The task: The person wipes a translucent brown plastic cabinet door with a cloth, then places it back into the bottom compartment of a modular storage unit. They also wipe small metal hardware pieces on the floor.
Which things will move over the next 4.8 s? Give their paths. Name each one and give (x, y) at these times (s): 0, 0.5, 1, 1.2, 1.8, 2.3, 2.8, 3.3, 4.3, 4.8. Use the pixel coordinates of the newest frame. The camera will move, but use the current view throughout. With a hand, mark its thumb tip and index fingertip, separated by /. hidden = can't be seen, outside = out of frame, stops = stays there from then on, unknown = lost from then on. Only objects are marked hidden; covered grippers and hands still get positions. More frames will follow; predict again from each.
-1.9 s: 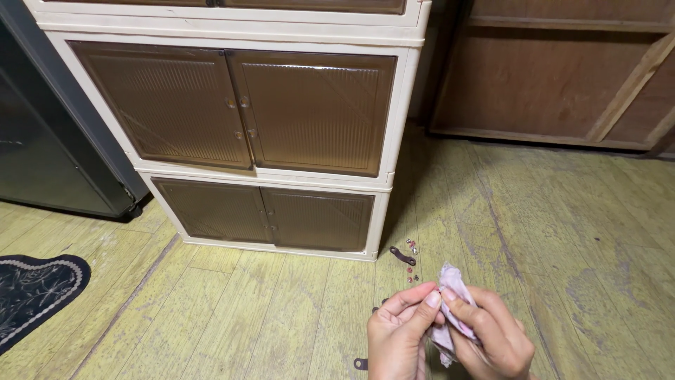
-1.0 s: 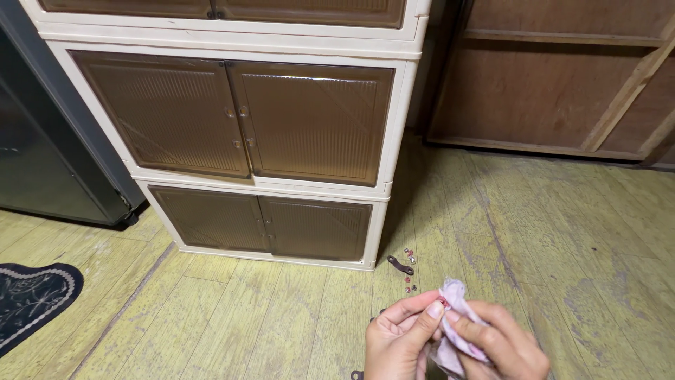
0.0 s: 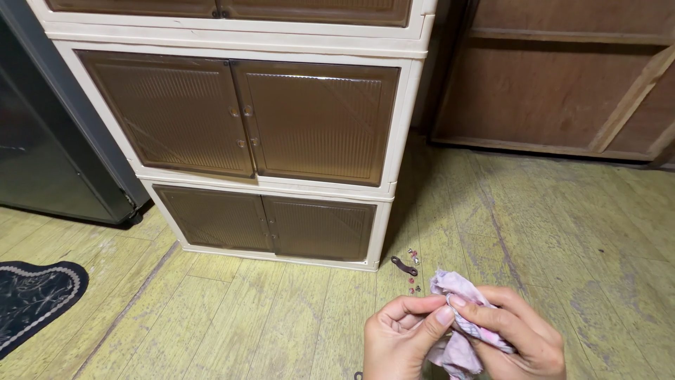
pale pink patterned cloth: (464, 317) (480, 318) (467, 326) (460, 316) (471, 298) (471, 219) (432, 168) (393, 163) (286, 68) (285, 17)
small metal fastener with red washer: (448, 301) (462, 310) (450, 304) (453, 297) (464, 274) (448, 182) hidden hidden hidden hidden
left hand: (445, 313)/(443, 304) (452, 315)/(451, 299) (443, 307)/(441, 298) (442, 309)/(443, 300) (449, 270)/(451, 267) (445, 189)/(440, 178) (401, 160)/(406, 166) (354, 134)/(356, 143) outside outside
right hand: (454, 325)/(456, 301) (458, 325)/(475, 292) (455, 323)/(468, 307) (452, 324)/(462, 301) (456, 285)/(465, 264) (479, 200)/(460, 173) (410, 173)/(419, 165) (384, 157)/(386, 147) outside outside

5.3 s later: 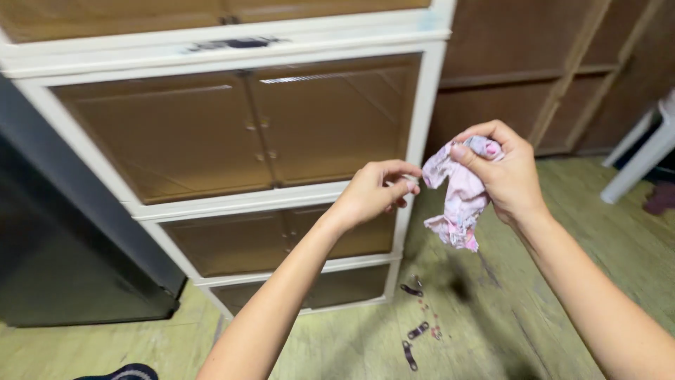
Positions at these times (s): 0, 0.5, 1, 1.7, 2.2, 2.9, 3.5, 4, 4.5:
pale pink patterned cloth: (462, 190) (484, 293) (497, 338) (508, 362) (511, 315) (556, 378) outside (577, 367) (558, 376)
dark brown plastic handle: (411, 290) (411, 290) hidden hidden (472, 306) (578, 363) (557, 364) (543, 365) (587, 349)
left hand: (411, 184)/(421, 175) (397, 269)/(403, 271) (412, 286)/(417, 277) (414, 290)/(416, 287) (454, 303)/(459, 300) outside (537, 373)/(548, 365) (502, 366)/outside (538, 369)/(549, 370)
right hand: (454, 150)/(462, 139) (469, 252)/(468, 247) (468, 304)/(471, 300) (469, 313)/(476, 306) (521, 296)/(504, 275) (534, 328)/(533, 331) (542, 363)/(528, 341) (600, 335)/(590, 333) (551, 374)/(540, 357)

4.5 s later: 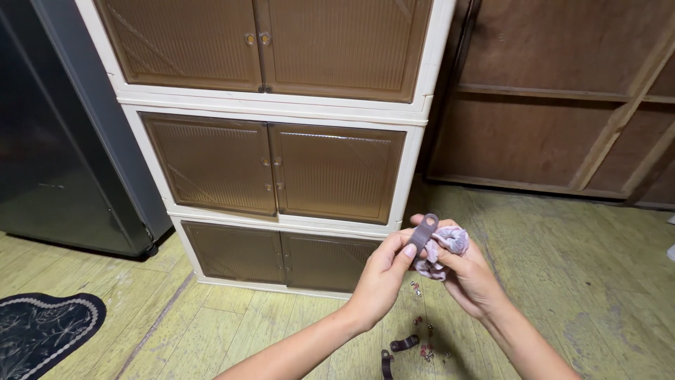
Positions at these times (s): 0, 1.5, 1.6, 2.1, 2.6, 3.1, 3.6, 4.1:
pale pink patterned cloth: (441, 250) (447, 248) (447, 247) (438, 245) (441, 245) (463, 218) (417, 238) (413, 247)
left hand: (413, 248)/(425, 248) (416, 247)/(430, 246) (418, 249)/(432, 250) (417, 247)/(434, 241) (417, 245)/(428, 237) (412, 244)/(422, 253) (401, 251)/(410, 254) (399, 252)/(411, 253)
right hand: (433, 250)/(431, 235) (447, 242)/(446, 229) (447, 236)/(451, 227) (429, 246)/(423, 235) (441, 242)/(428, 236) (461, 232)/(457, 212) (427, 252)/(421, 229) (426, 265)/(415, 239)

